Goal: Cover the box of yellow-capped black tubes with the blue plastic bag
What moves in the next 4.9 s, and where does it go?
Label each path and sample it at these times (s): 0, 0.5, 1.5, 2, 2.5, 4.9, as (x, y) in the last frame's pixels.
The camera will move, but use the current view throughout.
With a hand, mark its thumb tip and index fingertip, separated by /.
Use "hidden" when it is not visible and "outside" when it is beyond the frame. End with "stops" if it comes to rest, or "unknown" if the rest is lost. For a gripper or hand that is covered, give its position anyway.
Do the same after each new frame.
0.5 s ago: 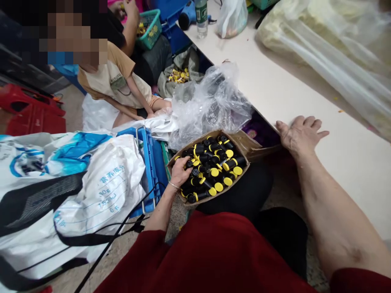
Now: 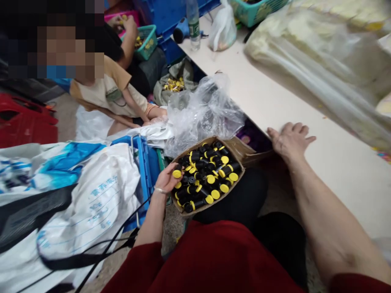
clear plastic bag: (203, 112) (203, 112) (202, 109) (192, 117) (183, 125) (185, 122)
left hand: (179, 163)/(180, 164) (182, 165)/(183, 170) (240, 107)/(236, 85) unknown
right hand: (274, 127)/(292, 125) (277, 125)/(290, 124) (277, 124)/(288, 126) (277, 124)/(289, 125) (275, 127)/(282, 125) (237, 157)/(236, 159)

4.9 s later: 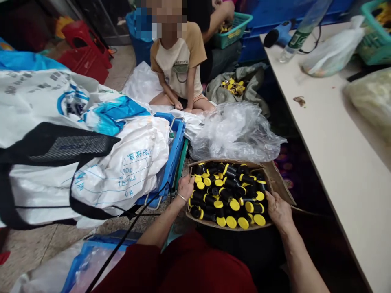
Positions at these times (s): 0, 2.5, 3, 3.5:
cardboard box of yellow-capped black tubes: (227, 194) (227, 189) (219, 186) (226, 192)
left hand: (194, 175)/(195, 176) (216, 147)/(214, 139) (194, 156)/(188, 159) (196, 156)/(193, 163)
right hand: (267, 193)/(262, 193) (272, 181)/(272, 179) (253, 177)/(255, 176) (263, 183)/(264, 177)

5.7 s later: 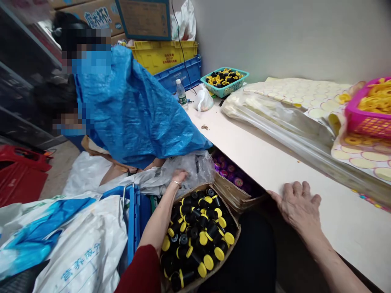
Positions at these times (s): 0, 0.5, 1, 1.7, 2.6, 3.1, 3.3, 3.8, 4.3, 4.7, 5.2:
blue plastic bag: (137, 110) hidden hidden (180, 152) (175, 143) (200, 236) (226, 229) (205, 187) (190, 193) (197, 197) (198, 202)
right hand: (274, 190)/(284, 189) (273, 189)/(284, 189) (274, 190)/(284, 191) (271, 190)/(284, 190) (274, 190)/(282, 189) (277, 228)/(281, 222) (296, 215)/(305, 220) (235, 198)/(223, 180) (226, 197)/(222, 199) (176, 232)/(175, 224) (214, 213)/(208, 192)

